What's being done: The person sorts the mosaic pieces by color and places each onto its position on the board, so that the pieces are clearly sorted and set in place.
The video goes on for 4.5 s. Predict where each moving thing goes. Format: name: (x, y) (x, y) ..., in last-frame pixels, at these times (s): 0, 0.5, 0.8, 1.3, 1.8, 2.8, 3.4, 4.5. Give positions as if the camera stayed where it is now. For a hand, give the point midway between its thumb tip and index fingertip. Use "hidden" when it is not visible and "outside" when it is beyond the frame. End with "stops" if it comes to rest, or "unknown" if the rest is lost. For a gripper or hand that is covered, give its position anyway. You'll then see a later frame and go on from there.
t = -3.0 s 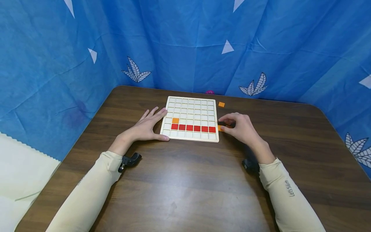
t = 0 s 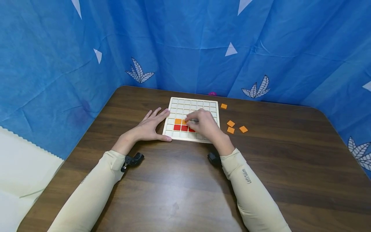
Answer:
orange square tile: (231, 124) (231, 123) (231, 123) (231, 123) (232, 122) (195, 119) (192, 122) (193, 123)
right hand: (186, 122) (206, 121) (226, 121) (232, 122) (232, 122) (194, 121) (191, 123) (230, 129)

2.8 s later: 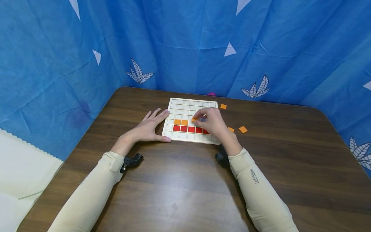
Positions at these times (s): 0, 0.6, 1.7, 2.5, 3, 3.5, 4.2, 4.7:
orange square tile: (231, 130) (231, 130) (230, 131) (227, 128) (208, 121) (200, 122) stops
right hand: (193, 121) (190, 123) (229, 130) (227, 128) (207, 121) (199, 123) (198, 124) (220, 125)

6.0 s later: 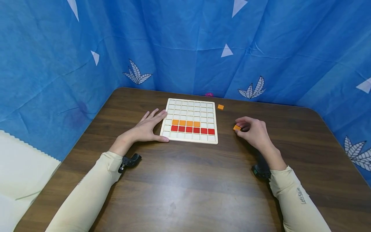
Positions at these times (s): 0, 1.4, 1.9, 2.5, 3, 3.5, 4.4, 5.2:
orange square tile: (237, 128) (204, 124) stops
orange square tile: (220, 107) (220, 107) (220, 107) (220, 107) (219, 108) (218, 111) (207, 123) (215, 114)
right hand: (238, 127) (202, 123) (206, 118) (221, 103) (220, 107) (220, 110) (211, 125) (223, 120)

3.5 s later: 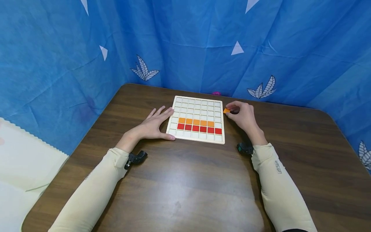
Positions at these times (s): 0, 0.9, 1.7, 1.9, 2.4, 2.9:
orange square tile: (227, 111) (218, 125) (229, 118) stops
right hand: (228, 110) (219, 124) (230, 120) (240, 119) (262, 120) (261, 120)

